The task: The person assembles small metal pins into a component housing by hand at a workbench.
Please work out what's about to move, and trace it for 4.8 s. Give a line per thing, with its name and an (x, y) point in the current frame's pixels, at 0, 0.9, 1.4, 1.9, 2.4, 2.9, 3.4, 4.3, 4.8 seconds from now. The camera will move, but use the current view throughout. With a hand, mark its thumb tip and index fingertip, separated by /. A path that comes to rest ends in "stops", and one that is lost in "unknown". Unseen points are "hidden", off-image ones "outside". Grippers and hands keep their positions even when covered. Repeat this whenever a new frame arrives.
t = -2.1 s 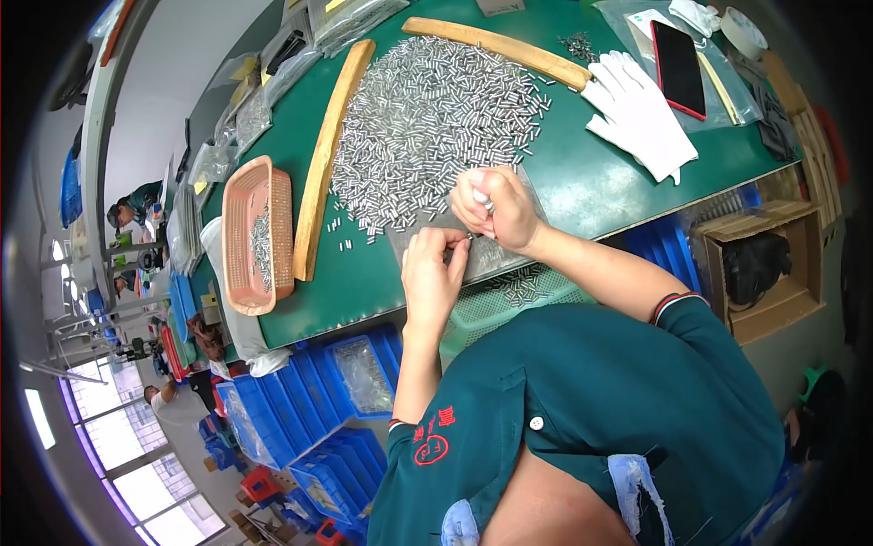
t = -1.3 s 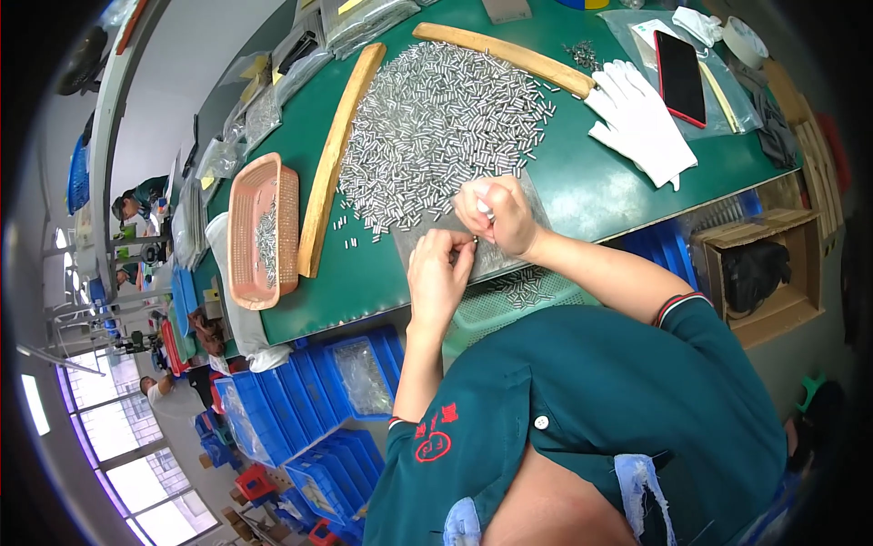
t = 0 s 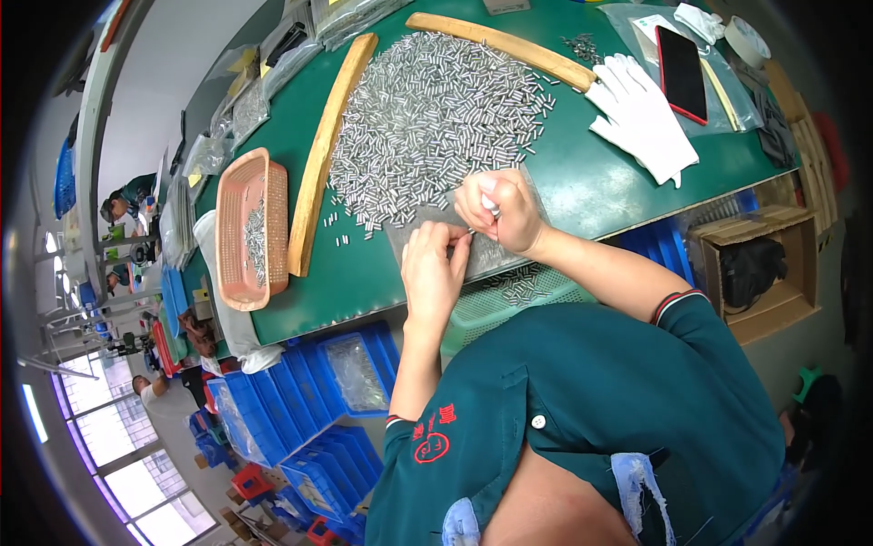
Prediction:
white-handled deburring knife: (491, 207) (496, 198) (495, 201) (492, 201) (498, 196) (500, 196) (482, 220) (506, 196) (502, 195)
small metal pin: hidden hidden hidden hidden (446, 206) (472, 229) (466, 232) (475, 226) (472, 233)
left hand: (466, 237)/(458, 239) (464, 238)/(457, 234) (467, 241)/(459, 242) (470, 249)/(464, 248) (443, 214)/(435, 209) (466, 235)/(457, 234) (466, 237)/(459, 237) (473, 233)/(468, 227) (474, 240)/(462, 230)
right hand: (483, 176)/(492, 217) (486, 163)/(496, 207) (485, 168)/(496, 211) (485, 167)/(493, 211) (488, 162)/(496, 206) (492, 164)/(499, 208) (477, 193)/(486, 228) (502, 163)/(508, 206) (494, 159)/(499, 204)

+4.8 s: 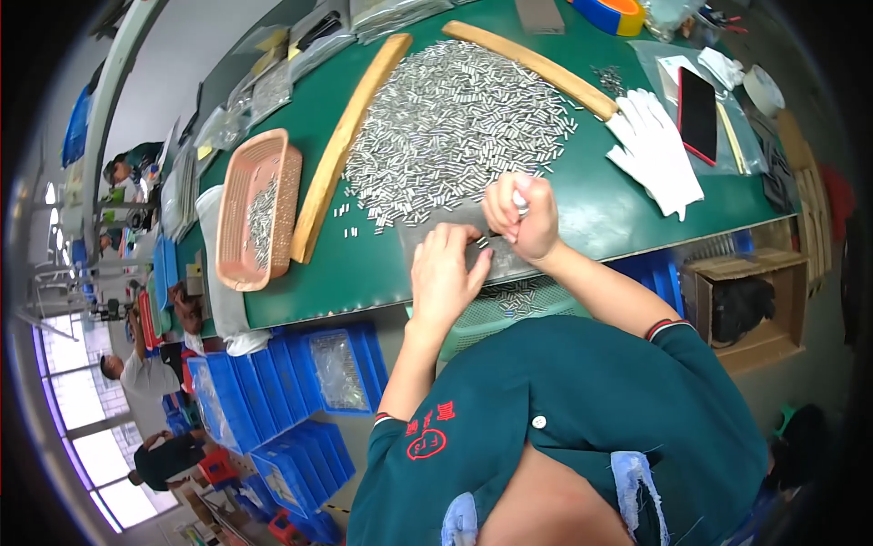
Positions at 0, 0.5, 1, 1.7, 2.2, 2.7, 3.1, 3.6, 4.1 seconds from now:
white-handled deburring knife: (521, 207) (512, 213) (507, 217) (513, 206) (518, 206) (480, 216) (514, 203) (511, 215) (518, 201)
small metal pin: hidden hidden hidden (454, 206) (485, 238) (461, 242) (481, 236) stops
left hand: (484, 249)/(474, 237) (479, 250)/(472, 246) (480, 251)/(472, 249) (453, 210)/(445, 210) (477, 245)/(473, 242) (467, 244)/(457, 243) (475, 241)/(469, 236) (478, 244)/(470, 242) (476, 241)/(474, 234)
right hand: (519, 173)/(517, 216) (507, 181)/(512, 223) (501, 188)/(507, 230) (513, 171)/(510, 216) (516, 171)/(515, 215) (482, 194)/(484, 230) (513, 172)/(509, 212) (508, 181)/(508, 225) (515, 166)/(515, 207)

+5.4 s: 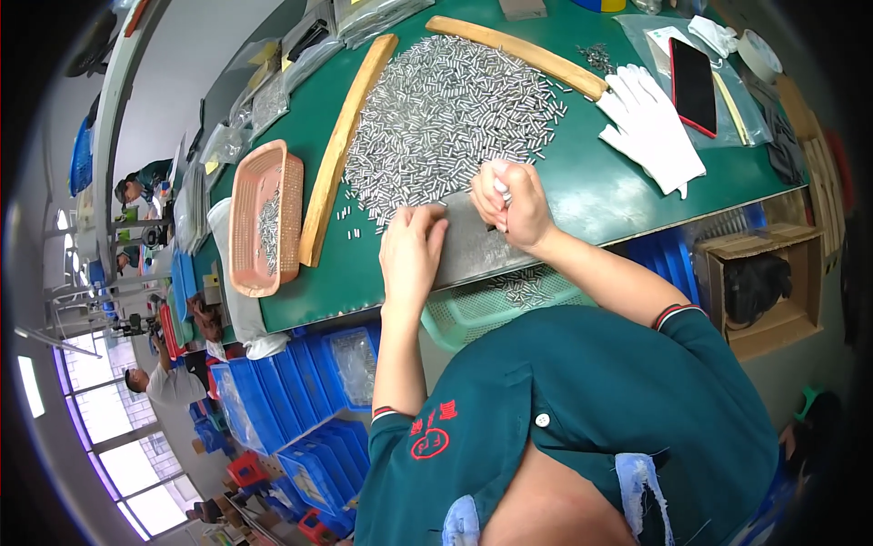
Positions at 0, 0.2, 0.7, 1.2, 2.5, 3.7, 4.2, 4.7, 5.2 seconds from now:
small metal pin: hidden (453, 210) (481, 231) (491, 232) hidden hidden hidden hidden hidden
left hand: (451, 229)/(445, 222) (448, 215)/(441, 213) (476, 238)/(469, 238) (488, 238)/(478, 234) (476, 264)/(474, 254) (479, 238)/(472, 236) (480, 237)/(474, 234) stops

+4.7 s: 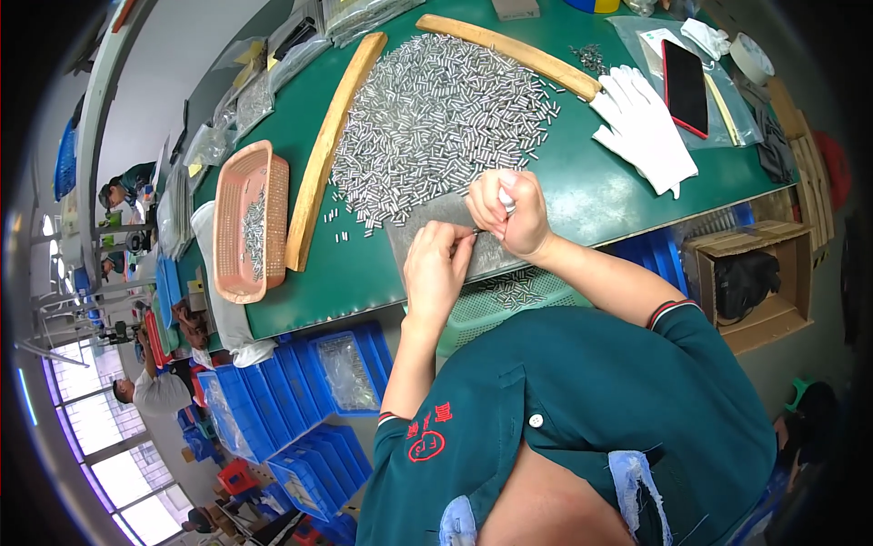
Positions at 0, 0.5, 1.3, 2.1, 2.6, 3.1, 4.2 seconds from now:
left hand: (470, 240)/(463, 238) (464, 238)/(463, 232) (466, 243)/(458, 240) (400, 235)/(395, 231) (460, 243)/(453, 241) stops

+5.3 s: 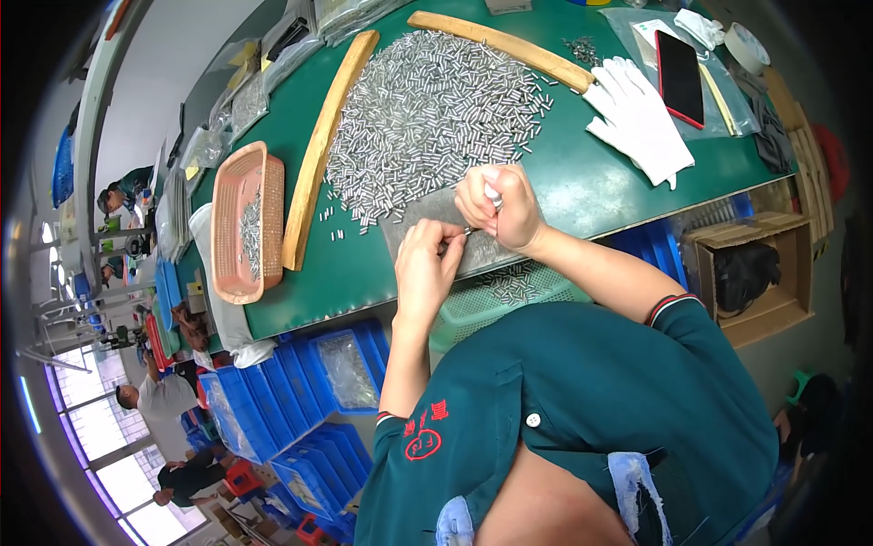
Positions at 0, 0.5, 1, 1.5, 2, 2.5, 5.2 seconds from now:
small metal pin: (467, 231) (481, 255) hidden hidden hidden hidden hidden
small metal pin: hidden hidden (402, 213) (468, 227) (468, 228) (468, 227) hidden
left hand: (462, 239)/(454, 238) (473, 263)/(470, 258) (401, 224)/(397, 218) (464, 236)/(455, 235) (464, 234)/(454, 234) (459, 236)/(460, 230) (430, 203)/(419, 179)
right hand: (486, 171)/(495, 211) (483, 171)/(494, 211) (486, 167)/(496, 208) (488, 163)/(498, 206) (480, 185)/(492, 223) (494, 149)/(499, 197) (495, 152)/(500, 197)

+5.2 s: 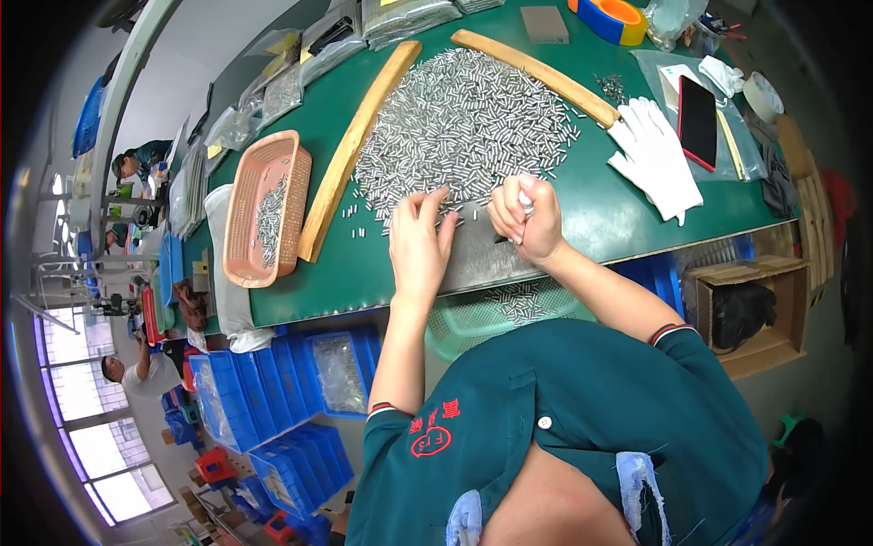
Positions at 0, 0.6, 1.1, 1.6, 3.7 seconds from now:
left hand: (453, 215)/(445, 191) (484, 225)/(468, 187) (479, 267)/(456, 215) (452, 203)/(428, 166) (478, 256)/(473, 252)

